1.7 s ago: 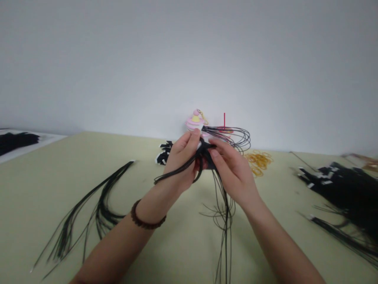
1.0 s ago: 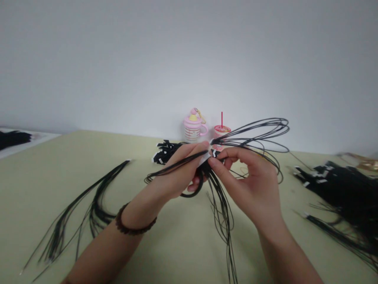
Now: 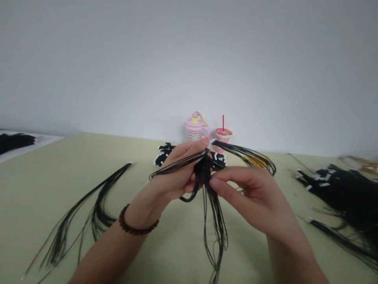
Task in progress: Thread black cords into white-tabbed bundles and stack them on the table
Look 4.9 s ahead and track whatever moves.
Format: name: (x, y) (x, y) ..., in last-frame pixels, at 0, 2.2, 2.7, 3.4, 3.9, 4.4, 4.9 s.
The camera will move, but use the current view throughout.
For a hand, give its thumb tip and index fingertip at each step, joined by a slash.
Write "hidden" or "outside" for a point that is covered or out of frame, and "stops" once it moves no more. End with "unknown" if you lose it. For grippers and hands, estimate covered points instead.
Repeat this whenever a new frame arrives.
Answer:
right hand: (213, 183)/(212, 199) (247, 173)/(247, 165) (268, 188)/(275, 190) (253, 171)/(255, 185) (253, 176)/(256, 190) stops

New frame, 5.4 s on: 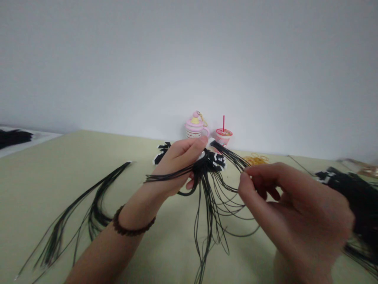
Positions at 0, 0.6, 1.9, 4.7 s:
black cord bundle with white tabs: (202, 167) (213, 181) (187, 159) (200, 165)
left hand: (212, 139)/(210, 163) (226, 156)/(217, 175) (193, 129)/(193, 152) (207, 137)/(206, 156)
right hand: (250, 175)/(247, 181) (231, 167)/(228, 171) (219, 182)/(213, 179) (243, 171)/(244, 186)

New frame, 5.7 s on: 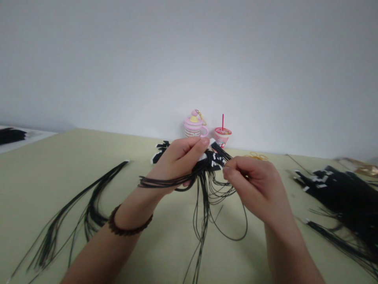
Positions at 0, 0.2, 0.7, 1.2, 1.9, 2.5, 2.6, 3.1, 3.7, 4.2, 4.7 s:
black cord bundle with white tabs: (203, 169) (203, 169) (204, 170) (207, 175) (193, 157) (188, 159) (190, 161) (194, 168) (192, 161) stops
left hand: (213, 140)/(204, 160) (213, 140)/(203, 160) (217, 143)/(208, 164) (218, 149)/(206, 167) (198, 127)/(195, 144) (204, 136)/(194, 151) (205, 136)/(197, 152) (203, 132)/(201, 159) (198, 131)/(197, 150) (196, 131)/(200, 148) (195, 132)/(199, 147)
right hand: (227, 172)/(231, 185) (227, 172)/(230, 185) (229, 167)/(232, 183) (223, 163)/(230, 178) (234, 183)/(233, 169) (205, 196)/(203, 189) (211, 191)/(202, 190) (202, 179)/(201, 184) (211, 176)/(213, 184) (310, 191)/(292, 199) (307, 157)/(299, 134)

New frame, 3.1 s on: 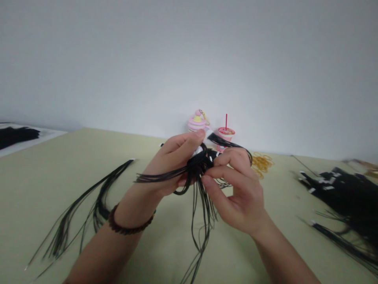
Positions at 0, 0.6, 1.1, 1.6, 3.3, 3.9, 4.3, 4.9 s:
black cord bundle with white tabs: (198, 166) (196, 160) (194, 157) (196, 158) (208, 174) (204, 162) (197, 164) (200, 167)
left hand: (207, 131)/(205, 157) (202, 131)/(201, 149) (200, 130)/(204, 147) (199, 131)/(203, 146) (222, 149)/(216, 167) (209, 133)/(211, 152) unknown
right hand: (206, 177)/(205, 182) (214, 174)/(216, 182) (314, 190)/(295, 197) (312, 156)/(303, 133) (223, 163)/(222, 172) (244, 171)/(235, 165) (215, 186)/(205, 188) (209, 178)/(209, 185)

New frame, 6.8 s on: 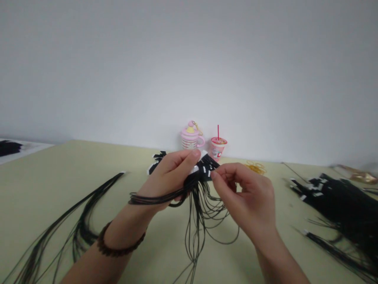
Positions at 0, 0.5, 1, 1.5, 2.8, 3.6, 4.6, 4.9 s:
black cord bundle with white tabs: (195, 181) (194, 182) (196, 184) (197, 182) (196, 183) (186, 171) (186, 176) (181, 167)
left hand: (203, 152)/(198, 173) (204, 153)/(198, 174) (204, 156)/(195, 174) (204, 157)/(193, 174) (205, 156)/(196, 174) (196, 150)/(189, 163) (197, 147)/(194, 168) (185, 141)/(186, 158)
right hand: (217, 175)/(216, 179) (217, 172)/(216, 178) (218, 172)/(218, 178) (219, 170)/(219, 175) (214, 170)/(212, 174) (209, 187)/(203, 182) (198, 189)/(196, 196) (215, 196)/(207, 187)

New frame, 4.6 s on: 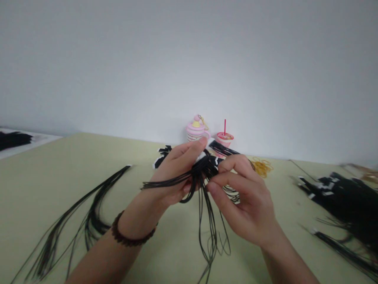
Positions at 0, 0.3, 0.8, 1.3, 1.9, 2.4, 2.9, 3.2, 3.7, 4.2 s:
black cord bundle with white tabs: (201, 170) (194, 161) (192, 159) (203, 167) (210, 177) (210, 177) (211, 177) (213, 179) (206, 167) (198, 169)
left hand: (212, 140)/(208, 163) (198, 134)/(199, 152) (193, 133)/(197, 149) (207, 139)/(204, 157) (218, 146)/(214, 167) (220, 146)/(213, 168) (219, 147)/(214, 167) (224, 151)/(217, 171) (213, 141)/(209, 159) (207, 143)/(203, 160)
right hand: (214, 185)/(211, 191) (230, 192)/(222, 182) unknown

